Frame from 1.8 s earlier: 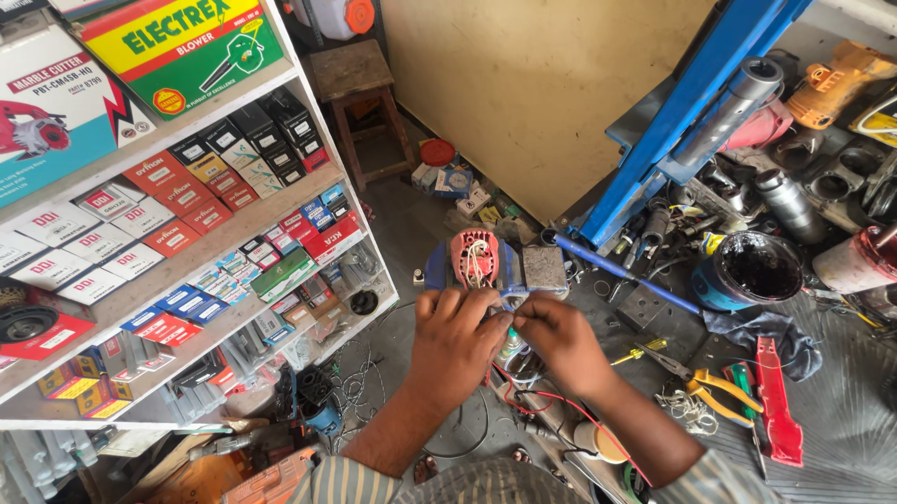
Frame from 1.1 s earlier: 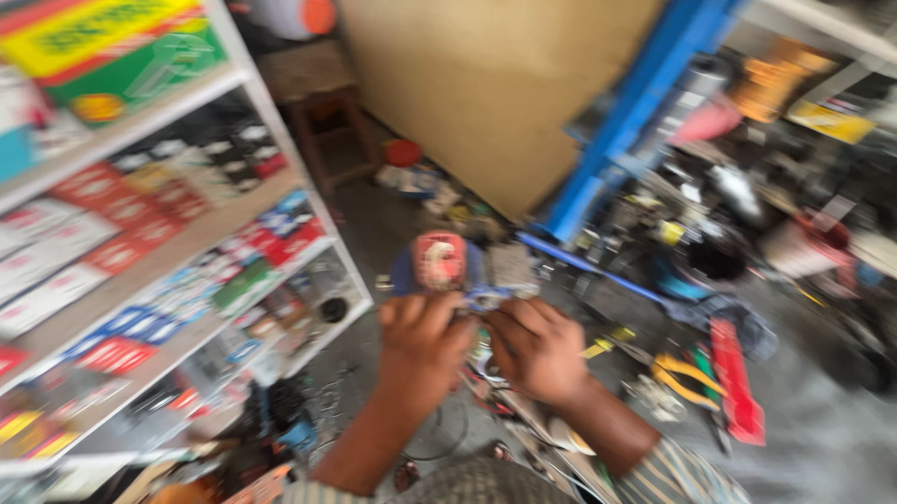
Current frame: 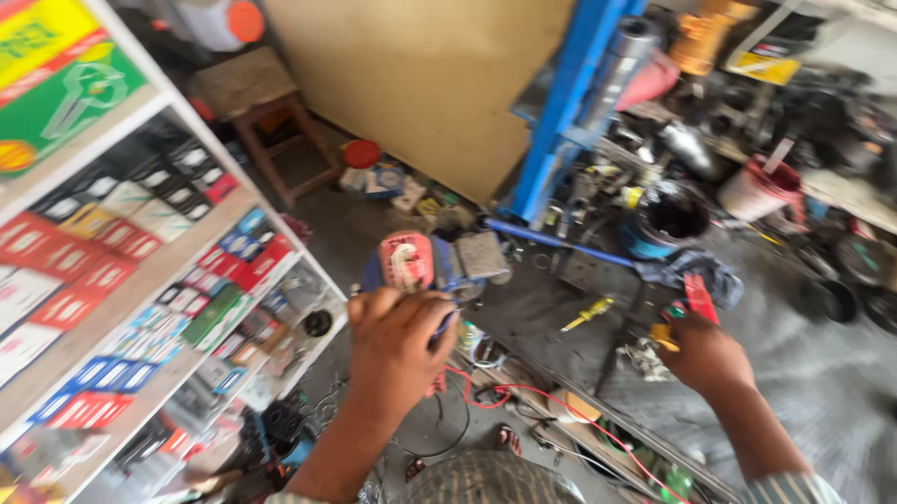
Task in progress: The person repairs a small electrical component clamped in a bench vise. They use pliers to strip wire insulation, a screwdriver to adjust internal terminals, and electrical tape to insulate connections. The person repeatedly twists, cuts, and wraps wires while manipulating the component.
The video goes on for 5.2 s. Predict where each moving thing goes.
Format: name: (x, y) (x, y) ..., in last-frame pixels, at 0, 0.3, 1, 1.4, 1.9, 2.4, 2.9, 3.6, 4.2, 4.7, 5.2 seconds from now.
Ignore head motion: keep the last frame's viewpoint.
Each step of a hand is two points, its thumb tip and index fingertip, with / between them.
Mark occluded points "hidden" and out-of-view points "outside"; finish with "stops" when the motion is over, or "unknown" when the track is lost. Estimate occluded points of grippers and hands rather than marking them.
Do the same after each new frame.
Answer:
yellow-handled pliers: (663, 336) (642, 339) (487, 330) (486, 330) (485, 328) (486, 329) (494, 318) (633, 340) stops
left hand: (454, 317)/(450, 305) (457, 317)/(455, 300) (462, 314)/(458, 296) (463, 315)/(461, 299) (462, 316)/(460, 299) (480, 331)/(454, 310) (473, 328)/(452, 309) (454, 332)/(439, 319) (447, 349)/(437, 338) (439, 358)/(432, 347) (436, 353)/(422, 340)
right hand: (661, 349)/(672, 328) (632, 333)/(623, 329) (472, 346)/(475, 335) (470, 341)/(478, 333) (473, 335)/(487, 330) (465, 347)/(476, 318) (480, 337)/(483, 323) (576, 333)/(595, 317) (453, 318)/(434, 327) (436, 320)/(430, 330) (533, 284)/(535, 270)

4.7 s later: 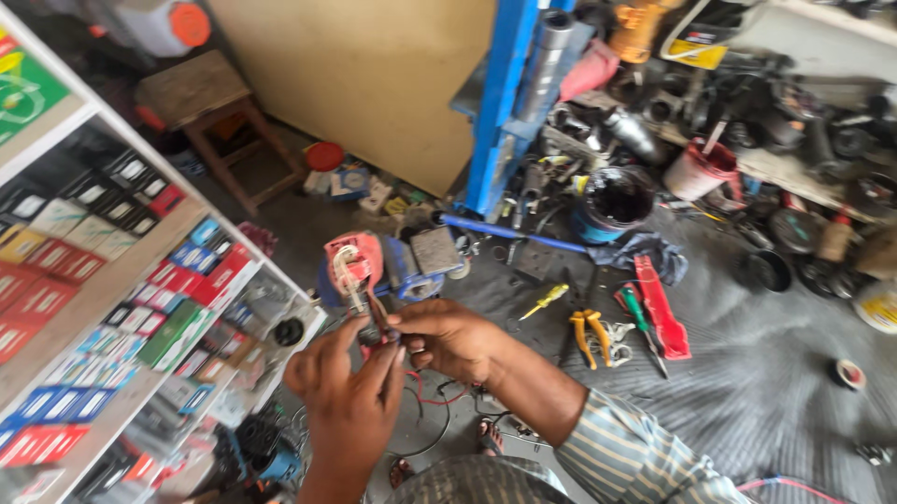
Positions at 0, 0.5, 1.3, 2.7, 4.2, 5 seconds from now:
roll of black electrical tape: (849, 374) (849, 374) hidden (516, 342) hidden (622, 283)
left hand: (400, 357)/(391, 347) (396, 352)/(382, 340) (400, 364)/(391, 357) (485, 348)/(480, 339) (573, 413)/(534, 425) (443, 483)/(451, 427)
right hand: (396, 319)/(392, 329) (491, 276)/(492, 263) unknown

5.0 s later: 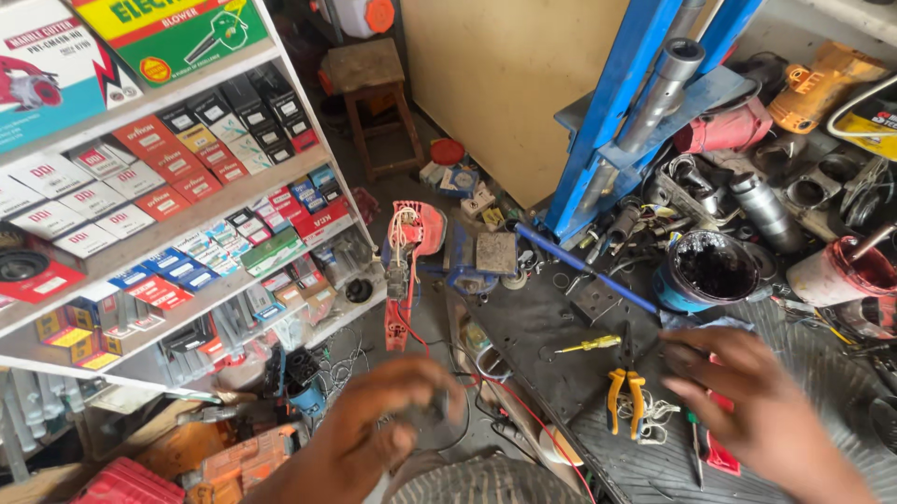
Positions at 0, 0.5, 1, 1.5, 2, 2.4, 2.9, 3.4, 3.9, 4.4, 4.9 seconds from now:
roll of black electrical tape: (681, 357) (648, 331) stops
short strip of black tape: (425, 410) (449, 332) (440, 345) (438, 354) (452, 300) (448, 297) (459, 292) (462, 296) (455, 303) (452, 303) (445, 300)
left hand: (399, 442)/(434, 405) (428, 383)/(457, 323) (434, 373)/(444, 337) (406, 353)/(417, 292) (434, 292)/(439, 211) (438, 296)/(459, 214) (443, 296)/(457, 217) (434, 298)/(446, 295) (440, 293)/(450, 288) (437, 300)/(451, 290) (440, 316)/(446, 283)
right hand: (691, 404)/(688, 378) (564, 362)/(558, 349) (455, 362)/(449, 355) (439, 375)/(444, 362) (470, 331)/(481, 317) (447, 325)/(463, 308) (457, 315)/(466, 314) (461, 321)/(466, 318) (462, 323)/(467, 320) (461, 317)/(467, 315) (458, 316)/(464, 313)

